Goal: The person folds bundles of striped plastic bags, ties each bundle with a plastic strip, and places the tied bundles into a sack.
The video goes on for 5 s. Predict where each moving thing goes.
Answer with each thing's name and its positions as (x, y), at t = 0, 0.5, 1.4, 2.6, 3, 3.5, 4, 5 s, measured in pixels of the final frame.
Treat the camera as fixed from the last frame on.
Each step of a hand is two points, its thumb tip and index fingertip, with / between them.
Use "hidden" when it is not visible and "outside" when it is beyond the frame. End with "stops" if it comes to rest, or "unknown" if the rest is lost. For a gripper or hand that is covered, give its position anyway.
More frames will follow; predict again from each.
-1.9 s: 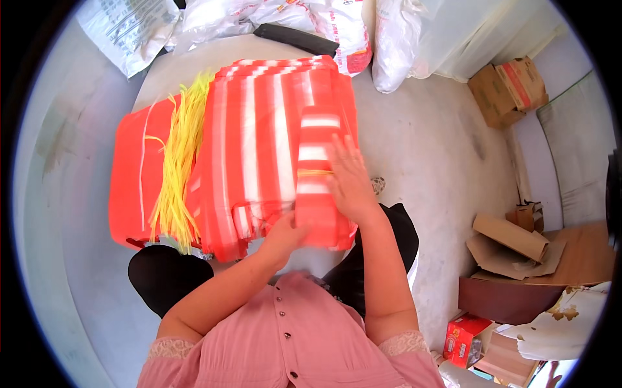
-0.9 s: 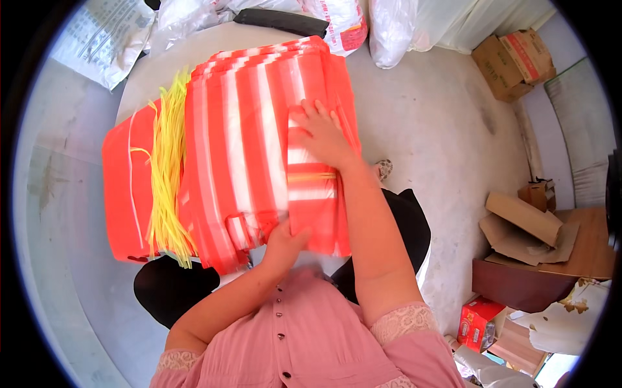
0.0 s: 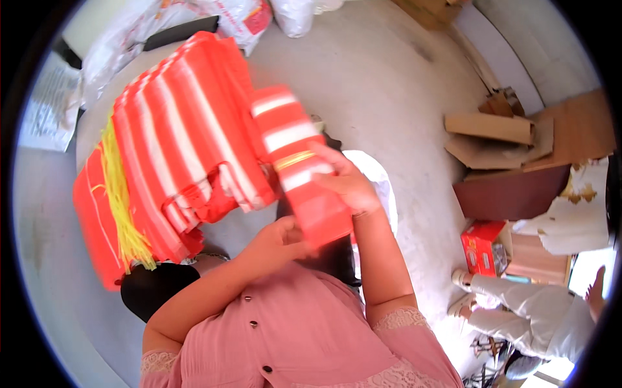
tied bundle of red-and-white striped bags: (296, 163) (368, 237) (353, 218) (347, 222) (355, 215) (361, 218) hidden hidden
left hand: (309, 243)/(313, 231) (305, 234)/(308, 237) (292, 240)/(297, 250) (306, 264)/(310, 264) (312, 261)/(318, 264) (316, 254)/(323, 259) (323, 241)/(332, 246) (170, 195)/(165, 167)
right hand: (318, 178)/(314, 148) (375, 244)/(375, 227) (358, 228)/(359, 214) (341, 196)/(346, 196) (348, 222)/(355, 211) (351, 239)/(356, 225) (354, 234)/(356, 232) (186, 152)/(174, 133)

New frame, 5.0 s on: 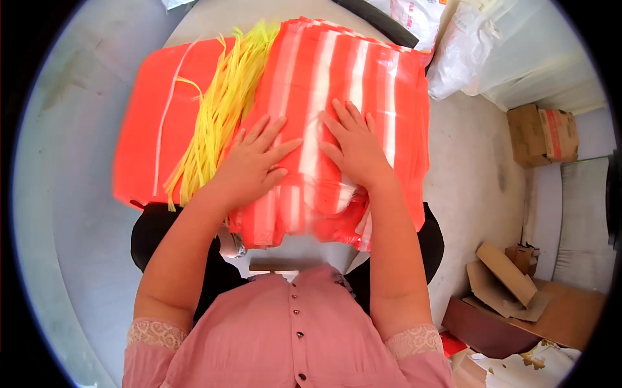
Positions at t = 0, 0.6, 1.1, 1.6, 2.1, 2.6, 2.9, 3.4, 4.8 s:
untied bundle of red-and-white striped bags: (326, 112) (326, 112) (332, 119) (330, 112) (332, 110) (328, 123) (323, 121) (332, 118) (340, 116)
left hand: (281, 172)/(298, 142) (293, 187)/(310, 153) (321, 179)/(332, 174) (241, 121)/(256, 114) (256, 143)/(254, 125) (247, 201)/(240, 149) (237, 189)/(238, 144) (302, 173)/(298, 134) (305, 170)/(305, 165)
right hand: (327, 145)/(329, 116) (350, 204)/(349, 199) (350, 188)/(357, 172) (356, 166)/(353, 149) (360, 163)/(360, 151) (344, 201)/(333, 185) (334, 211)/(325, 196) (326, 220)/(316, 208) (395, 188)/(413, 168)

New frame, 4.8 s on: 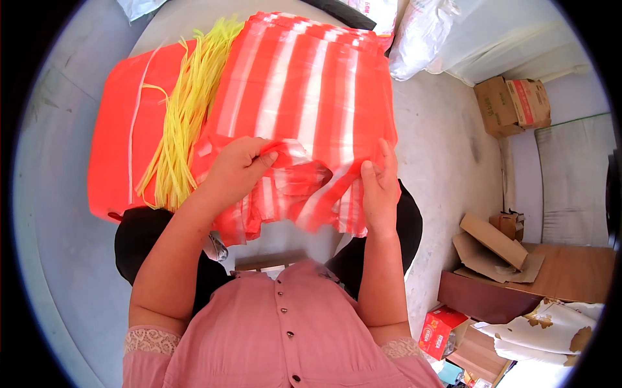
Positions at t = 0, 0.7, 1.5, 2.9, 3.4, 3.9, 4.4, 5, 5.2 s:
untied bundle of red-and-white striped bags: (303, 102) (295, 108) (291, 97) (289, 98) (289, 91) (290, 87) (288, 90) (283, 124) (283, 124)
left hand: (273, 156)/(273, 152) (271, 186)/(282, 174) (271, 194)/(279, 181) (284, 165)/(279, 158) (270, 171)/(280, 153) (264, 168)/(277, 148) (239, 166)/(248, 150) (232, 184)/(223, 181) (230, 177)/(225, 177)
right hand: (365, 164)/(381, 143) (350, 194)/(347, 173) (303, 162)/(303, 153) (299, 184)/(295, 170) (305, 178)/(297, 157) (312, 171)/(301, 153) (322, 170)/(312, 160) (316, 157)/(323, 163) (326, 158)/(326, 156)

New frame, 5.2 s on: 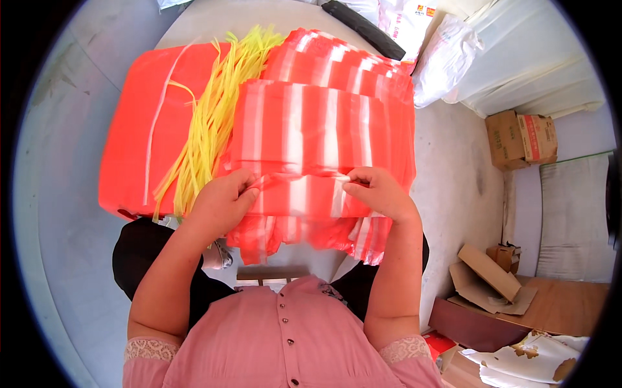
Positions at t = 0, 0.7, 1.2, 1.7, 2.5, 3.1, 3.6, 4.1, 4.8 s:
untied bundle of red-and-white striped bags: (311, 147) (309, 150) (309, 152) (309, 151) (309, 151) (306, 149) (307, 151) (310, 151) (317, 172)
left hand: (253, 193)/(247, 193) (256, 223)/(248, 215) (257, 225)/(252, 210) (277, 222)/(290, 191) (280, 222)/(294, 201) (263, 217)/(272, 176) (258, 201)/(256, 167) (256, 188)/(248, 161) (246, 214)/(260, 196)
right hand: (347, 185)/(347, 184) (372, 214)/(372, 209) (370, 217)/(372, 194) (335, 211)/(332, 171) (326, 220)/(326, 205) (321, 202)/(327, 194) (350, 197)/(356, 174) (361, 206)/(347, 184) (378, 219)/(370, 208)

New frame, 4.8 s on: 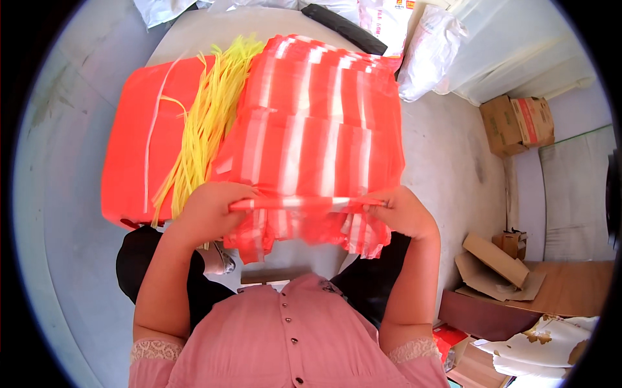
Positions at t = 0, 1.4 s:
left hand: (241, 215)/(253, 196) (237, 156)/(236, 162)
right hand: (371, 212)/(362, 201) (375, 174)/(378, 172)

